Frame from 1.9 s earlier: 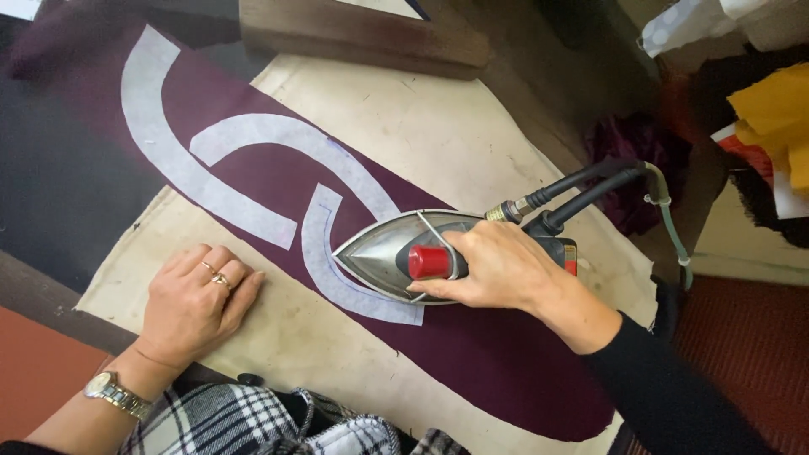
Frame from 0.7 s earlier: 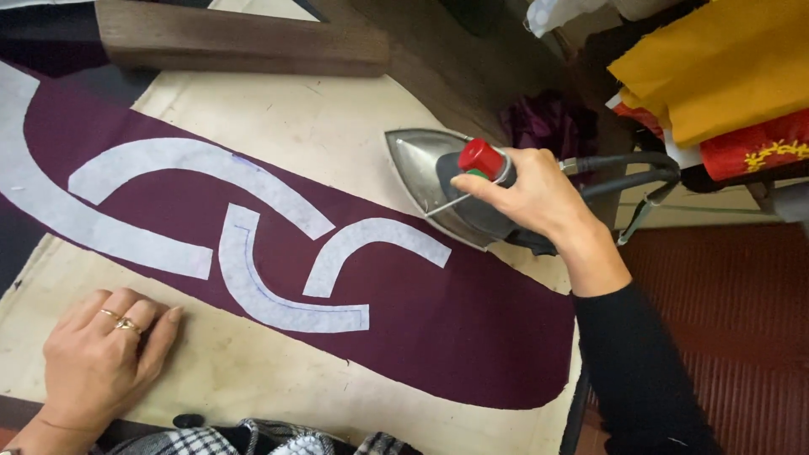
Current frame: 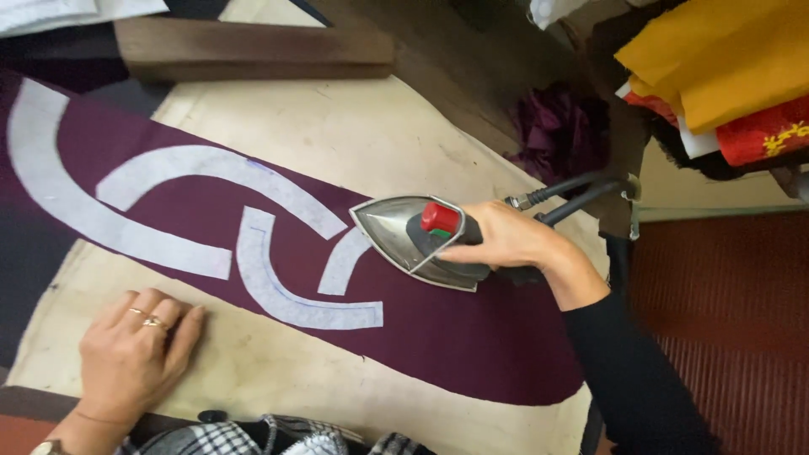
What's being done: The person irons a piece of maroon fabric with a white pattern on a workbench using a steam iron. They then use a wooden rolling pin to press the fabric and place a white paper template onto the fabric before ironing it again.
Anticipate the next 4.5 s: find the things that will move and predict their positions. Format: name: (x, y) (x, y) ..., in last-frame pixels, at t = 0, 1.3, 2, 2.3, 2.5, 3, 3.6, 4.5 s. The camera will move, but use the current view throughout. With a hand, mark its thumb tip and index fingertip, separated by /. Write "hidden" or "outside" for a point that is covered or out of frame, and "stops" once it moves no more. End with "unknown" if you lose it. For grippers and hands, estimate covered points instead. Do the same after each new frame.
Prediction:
steam iron with red knob: (440, 240) (443, 261) (442, 256) stops
left hand: (205, 304)/(183, 323) (196, 299)/(192, 285) (161, 203)/(159, 169) stops
right hand: (441, 256)/(444, 244) (443, 259)/(468, 258) (444, 257)/(458, 249) (440, 257)/(455, 249) (439, 257)/(456, 252) (451, 260)/(473, 253) (451, 258)/(465, 248) (451, 256)/(472, 248)

